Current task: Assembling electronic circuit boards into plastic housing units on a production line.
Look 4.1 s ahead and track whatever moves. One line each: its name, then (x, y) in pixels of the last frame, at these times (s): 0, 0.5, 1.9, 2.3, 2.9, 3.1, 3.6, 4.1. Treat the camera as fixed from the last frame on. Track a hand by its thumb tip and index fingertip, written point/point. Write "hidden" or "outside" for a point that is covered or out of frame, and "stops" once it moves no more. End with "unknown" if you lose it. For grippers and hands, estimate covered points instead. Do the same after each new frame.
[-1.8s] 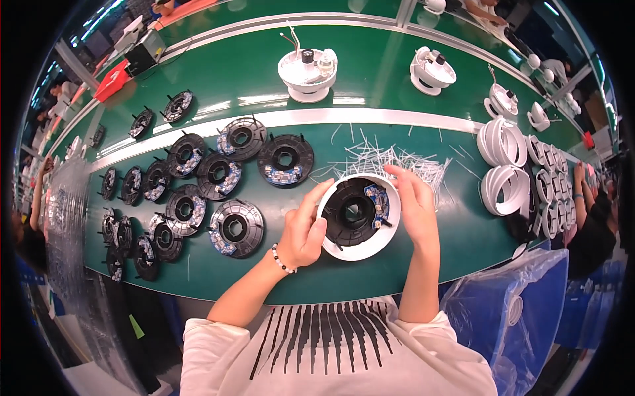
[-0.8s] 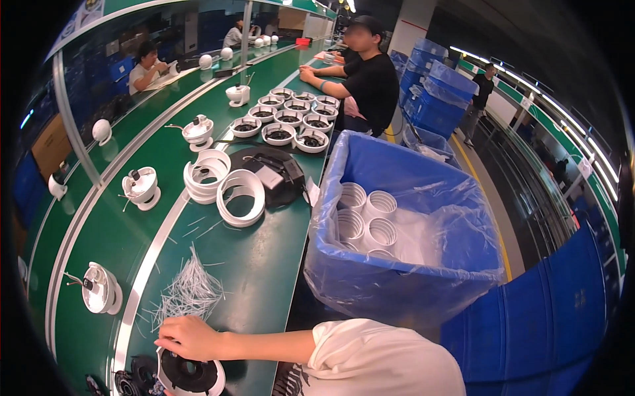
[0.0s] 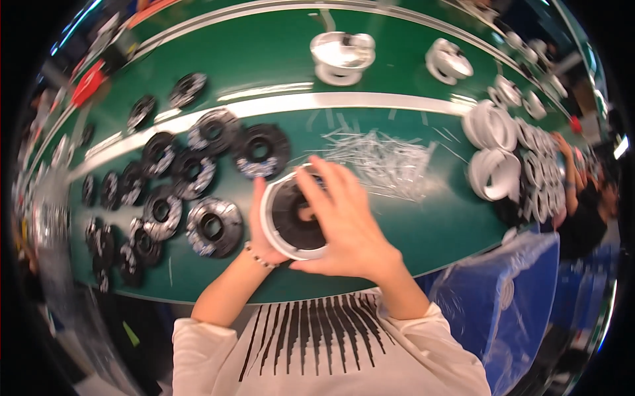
white plastic housing ring: (301, 213) (307, 218) hidden (343, 236) (310, 234) (314, 230) (335, 225) (342, 233)
black disc with circuit board: (301, 213) (308, 215) hidden hidden (309, 255) (313, 248) (336, 243) (343, 253)
left hand: (255, 176)/(307, 172) (267, 188)/(313, 181) (284, 201)/(302, 185) (284, 201)/(318, 202) (289, 199)/(336, 211) (294, 203)/(327, 215) (296, 195)/(333, 209) (347, 269)/(323, 212)
right hand: (304, 259)/(304, 169) (313, 257)/(307, 175) (311, 260)/(319, 238) (316, 261)/(320, 243) (343, 244)/(350, 211) (345, 241)/(355, 209) (340, 252)/(353, 208) (350, 258)/(369, 212)

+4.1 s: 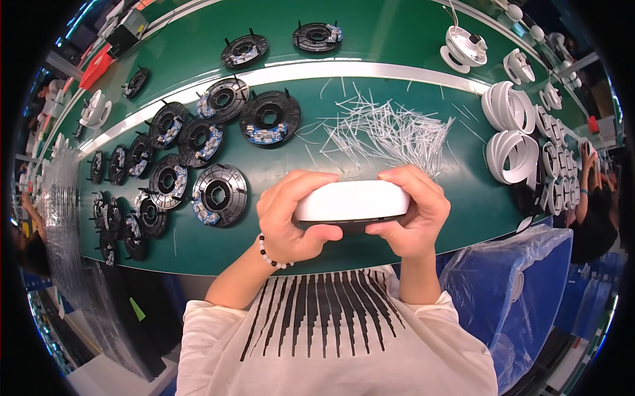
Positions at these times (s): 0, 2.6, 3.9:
white plastic housing ring: (351, 201) (518, 71) (518, 71)
black disc with circuit board: (351, 223) (515, 69) (515, 69)
black disc with circuit board: (244, 50) hidden (348, 65)
left hand: (353, 238)/(330, 174) (403, 54)/(404, 35) (346, 89)/(342, 76)
right hand: (358, 227)/(381, 176) (395, 219)/(408, 207) (421, 222)/(430, 212)

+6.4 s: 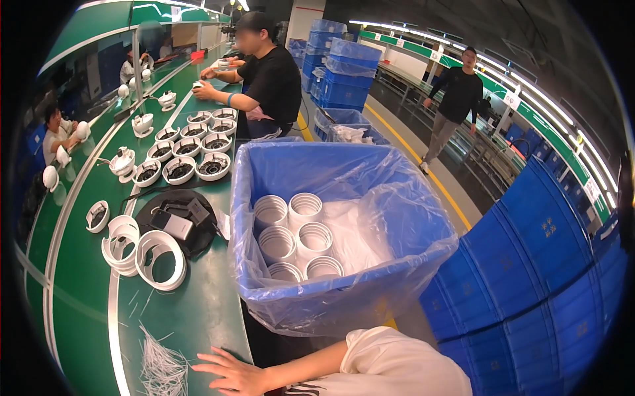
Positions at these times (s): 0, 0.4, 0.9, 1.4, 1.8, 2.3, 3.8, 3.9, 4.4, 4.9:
white plastic housing ring: hidden hidden hidden (163, 256) (148, 259) (226, 348) outside outside outside outside
right hand: (225, 391)/(220, 386) (227, 375)/(219, 373) (195, 376)/(184, 377) (174, 272)/(170, 260) (163, 276)/(160, 274) (245, 375)/(239, 374) outside outside outside outside

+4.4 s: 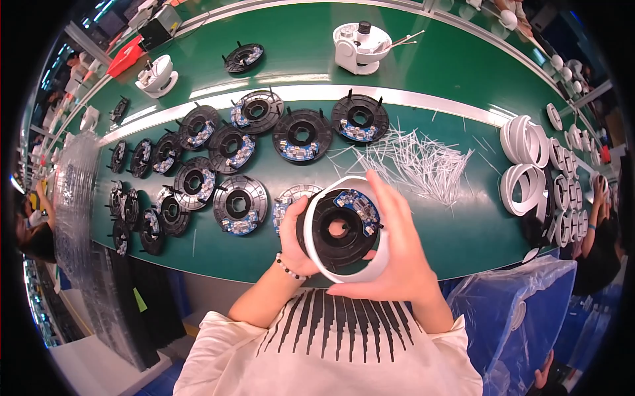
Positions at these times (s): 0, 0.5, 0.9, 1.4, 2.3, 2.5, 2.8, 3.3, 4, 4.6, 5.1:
black disc with circuit board: (337, 228) (338, 224) (338, 223) (349, 189) (480, 46) (431, 55) (435, 51) (441, 55) stops
white plastic housing ring: (347, 231) (338, 226) (338, 225) (347, 189) (548, 63) (448, 58) (439, 52) (433, 54) stops
black disc with circuit board: (243, 57) (243, 57) (243, 57) (243, 57) (243, 57) (243, 57) (243, 57) (355, 45) (340, 150) (345, 200) (352, 200)
white plastic housing ring: (522, 189) (522, 189) (522, 189) (522, 189) (522, 189) (523, 183) (522, 188) (455, 240) (440, 212) (364, 207) (385, 205)
left hand: (297, 195)/(341, 190) (292, 183)/(349, 185) (298, 203)/(350, 188) (294, 137)/(350, 149) (342, 18)/(357, 37) (349, 36)/(360, 52) (367, 38)/(360, 51) (329, 52)/(320, 36) (328, 147)/(326, 121) (315, 159)/(363, 169) (320, 162)/(372, 162)
right hand: (337, 284)/(379, 179) (327, 270)/(363, 185) (323, 264)/(371, 179) (362, 226)/(379, 184) (503, 190)/(520, 178) (504, 183)/(521, 178) (512, 187)/(514, 188) (435, 264)/(440, 262) (432, 250)/(476, 188) (344, 258)/(410, 168) (378, 265)/(424, 155)

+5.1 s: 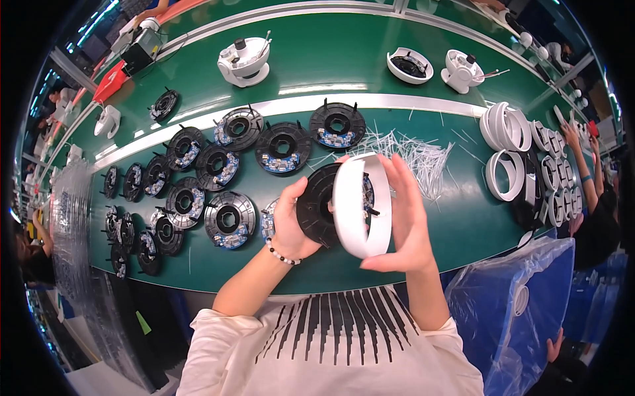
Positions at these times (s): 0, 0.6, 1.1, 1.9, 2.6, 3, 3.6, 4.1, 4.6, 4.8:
black disc with circuit board: (332, 205) (346, 202) (346, 208) (355, 211) (362, 223) (304, 24) (296, 52) (317, 48) stops
white plastic housing ring: (362, 206) (349, 205) (347, 211) (357, 211) (358, 227) (321, 24) (295, 52) (317, 50) stops
black disc with circuit board: (165, 105) (165, 105) (165, 105) (165, 105) (165, 105) (165, 105) (165, 105) (250, 69) (248, 56) (248, 88)
white plastic housing ring: (505, 176) (505, 176) (505, 176) (505, 176) (505, 176) (511, 176) (505, 177) (421, 241) stops
left hand: (297, 172)/(347, 166) (316, 170)/(348, 156) (320, 192)/(355, 178) (319, 162)/(364, 165) (329, 177)/(356, 189) (228, 39)/(250, 44) (280, 55)/(287, 62) (249, 73)/(240, 67) (246, 72)/(248, 65) (239, 112)/(244, 94)
right hand: (361, 263)/(396, 153) (338, 244)/(371, 164) (333, 248)/(372, 162) (367, 239)/(364, 215) (378, 241)/(387, 202) (500, 185)/(512, 180) (498, 181)/(499, 176) (409, 271)/(410, 261) (397, 269)/(437, 208) (398, 268)/(440, 208)

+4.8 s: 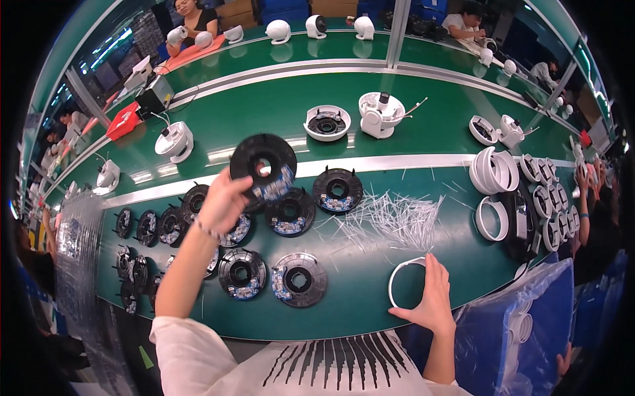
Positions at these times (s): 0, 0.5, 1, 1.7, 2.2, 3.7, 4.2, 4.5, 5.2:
black disc with circuit board: (263, 168) (340, 263) (330, 292) (336, 290) (339, 289) (349, 140) (341, 120) (354, 122) (354, 122)
white plastic housing ring: (413, 286) (355, 266) (333, 288) (337, 291) (338, 290) (352, 139) (342, 120) (354, 123) (354, 123)
white plastic housing ring: (491, 218) (491, 218) (491, 218) (491, 218) (491, 218) (493, 223) (490, 213) (498, 216) (399, 290)
left hand: (251, 179)/(254, 162) (341, 302)/(328, 257) (289, 263)/(330, 260) (290, 260)/(340, 258) (312, 278)/(345, 261) (327, 127)/(342, 133) (325, 115)/(308, 119) (309, 152)/(308, 141) (321, 170)/(324, 163)
right hand: (395, 312)/(430, 256) (329, 300)/(392, 234) (324, 331)/(372, 238) (328, 329)/(361, 251) (327, 322)/(357, 252) (494, 214)/(508, 202) (479, 217)/(483, 216) (491, 223)/(494, 222) (392, 325)/(396, 319)

